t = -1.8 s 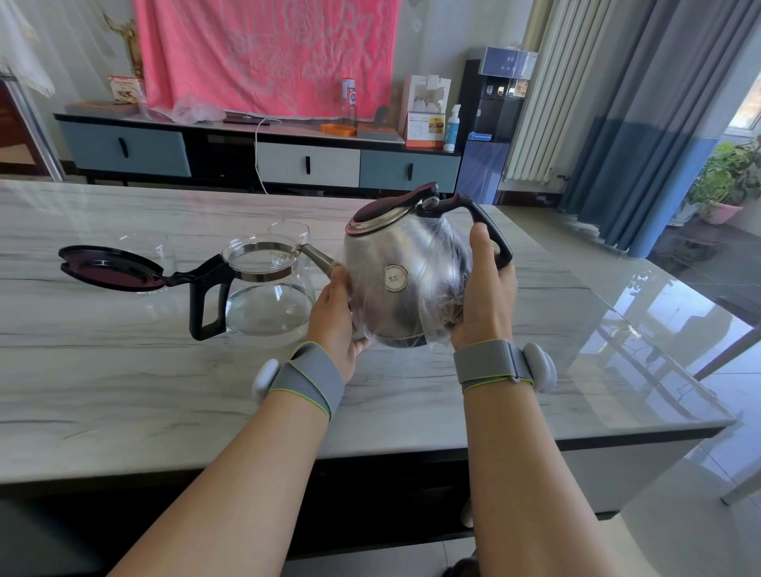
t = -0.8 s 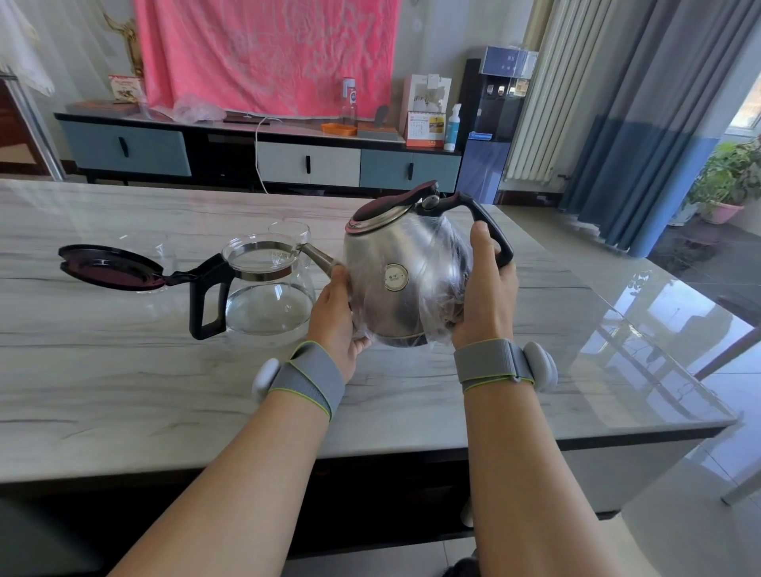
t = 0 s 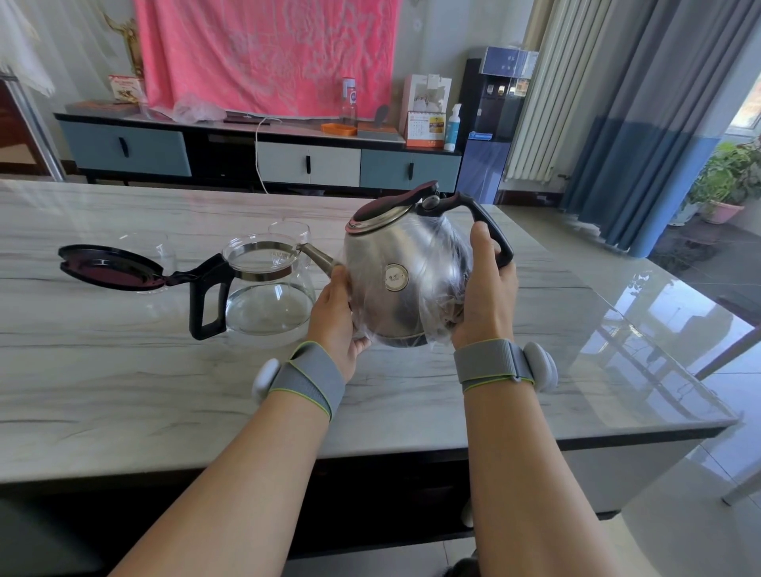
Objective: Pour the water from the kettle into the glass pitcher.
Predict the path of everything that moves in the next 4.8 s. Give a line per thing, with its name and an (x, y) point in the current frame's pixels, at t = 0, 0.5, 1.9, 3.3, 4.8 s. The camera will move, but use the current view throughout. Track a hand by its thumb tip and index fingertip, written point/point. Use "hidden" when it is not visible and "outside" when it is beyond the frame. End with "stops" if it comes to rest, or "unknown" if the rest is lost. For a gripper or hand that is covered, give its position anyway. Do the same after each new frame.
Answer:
right hand: (476, 224)/(479, 254) (474, 225)/(481, 257) (473, 223)/(469, 243) stops

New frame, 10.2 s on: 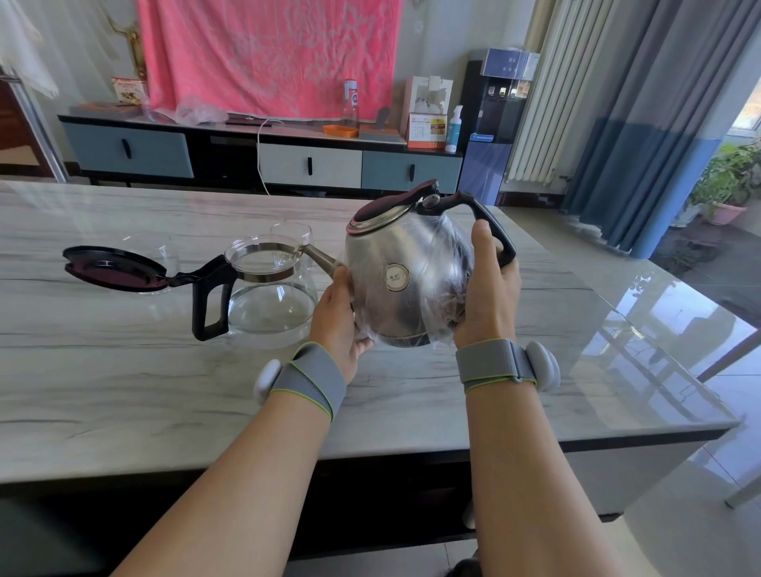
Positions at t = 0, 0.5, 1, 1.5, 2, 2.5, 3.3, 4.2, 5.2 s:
left hand: (342, 266)/(360, 273) (343, 267)/(361, 275) (342, 267)/(361, 274) (343, 266)/(361, 274) (344, 266)/(365, 276) (344, 266)/(363, 274) (343, 267)/(364, 274) (348, 265)/(367, 287) (344, 264)/(368, 289)
right hand: (473, 224)/(472, 238) (472, 224)/(471, 238) (473, 224)/(473, 240) (473, 225)/(472, 239) (472, 220)/(469, 237) (473, 221)/(471, 236) (474, 223)/(470, 240) (469, 225)/(467, 241) (461, 246)/(463, 244)

